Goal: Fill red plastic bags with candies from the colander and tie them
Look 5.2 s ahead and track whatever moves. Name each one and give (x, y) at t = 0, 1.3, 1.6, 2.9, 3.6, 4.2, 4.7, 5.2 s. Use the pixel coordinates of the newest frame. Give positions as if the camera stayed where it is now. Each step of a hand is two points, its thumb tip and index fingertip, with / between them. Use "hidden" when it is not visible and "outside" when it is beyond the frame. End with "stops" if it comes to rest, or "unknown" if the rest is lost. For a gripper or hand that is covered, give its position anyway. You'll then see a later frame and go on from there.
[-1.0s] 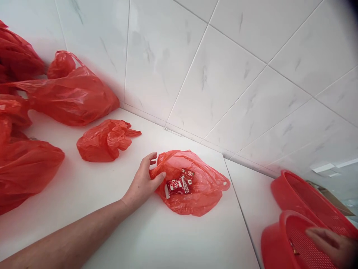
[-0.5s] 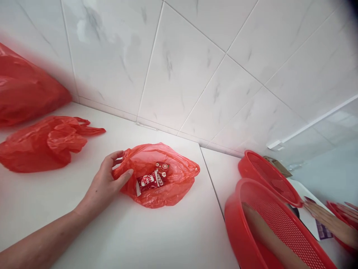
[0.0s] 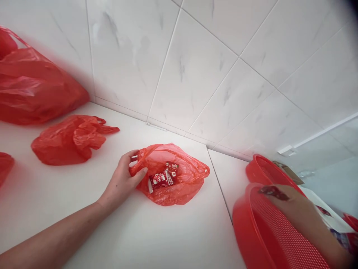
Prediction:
red plastic bag with candies: (171, 175) (167, 173) (167, 174) (178, 178) (182, 173) (176, 174) (167, 176) (169, 174)
handful of wrapped candies: (274, 193) (160, 166) (160, 166) hidden hidden hidden hidden hidden
left hand: (146, 166)/(140, 152) (147, 166)/(138, 152) (147, 166)/(138, 153) (140, 142)/(132, 151) (193, 101)/(189, 105) (180, 144)/(185, 145) (178, 142)/(174, 144) (154, 167)/(160, 173)

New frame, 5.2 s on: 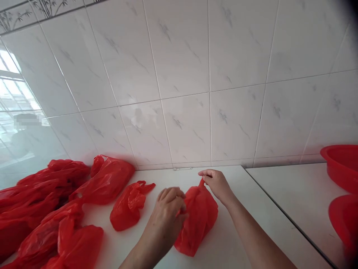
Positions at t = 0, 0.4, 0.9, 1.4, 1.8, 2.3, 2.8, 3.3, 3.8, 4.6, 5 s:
red plastic bag with candies: (197, 217) (196, 222) (193, 222) (52, 209) (48, 235) stops
red plastic bag: (130, 205) (130, 205) (130, 205) (130, 205) (130, 205) (182, 201) (193, 195) (191, 209) (182, 212) (188, 207) (196, 208)
left hand: (178, 213)/(183, 218) (182, 254)/(179, 243) (184, 233)/(194, 210) (22, 237)/(44, 203) (133, 204)/(127, 188) (180, 205)/(182, 198) (169, 205)/(164, 202) (171, 199)/(169, 186) (171, 199)/(170, 201) (157, 194)/(155, 193) (174, 205)/(174, 210)
right hand: (205, 178)/(199, 176) (209, 183)/(207, 181) unknown

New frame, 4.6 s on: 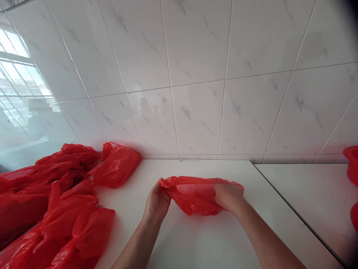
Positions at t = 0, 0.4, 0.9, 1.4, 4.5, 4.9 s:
red plastic bag: (197, 196) (204, 197) (202, 198) (209, 197) (210, 207) (206, 208)
left hand: (166, 182)/(164, 181) (182, 193)/(181, 197) (176, 186)/(180, 189) (196, 199)/(209, 197) (171, 185)/(172, 185) (172, 187)/(172, 184)
right hand: (208, 200)/(216, 199) (223, 203)/(223, 196) (222, 196)/(213, 185) (217, 209)/(206, 195) unknown

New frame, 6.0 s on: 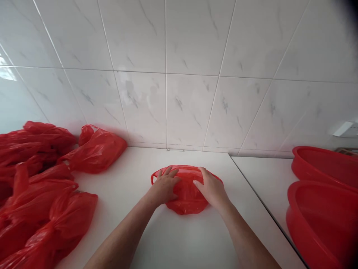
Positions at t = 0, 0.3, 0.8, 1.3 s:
red plastic bag: (187, 191) (188, 187) (193, 184) (194, 187)
left hand: (174, 196)/(182, 182) (171, 178)/(173, 170) (181, 201)/(181, 205) (173, 185)/(162, 169)
right hand: (197, 181)/(198, 170) (204, 177)/(203, 170) (190, 195)/(187, 199) (188, 190)/(188, 177)

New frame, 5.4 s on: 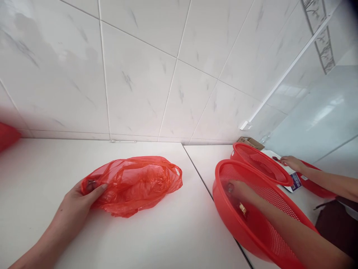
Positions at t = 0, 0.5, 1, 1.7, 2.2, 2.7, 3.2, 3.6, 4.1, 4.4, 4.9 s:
red plastic bag: hidden hidden (136, 185) (132, 184) (134, 181) (136, 181) (129, 185) (136, 182) (142, 175) (143, 185) (153, 187)
handful of wrapped candies: (242, 208) (242, 208) (242, 208) hidden hidden hidden (125, 187) (125, 187) hidden hidden hidden

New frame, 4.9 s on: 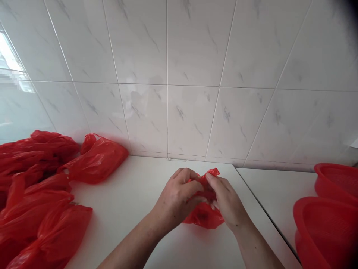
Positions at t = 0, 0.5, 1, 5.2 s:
red plastic bag: (204, 205) (196, 203) (198, 204) hidden
left hand: (201, 194)/(203, 195) (187, 179)/(184, 188) (181, 197)/(181, 204) outside
right hand: (205, 172)/(208, 196) (201, 189)/(194, 185) (209, 177)/(202, 175) unknown

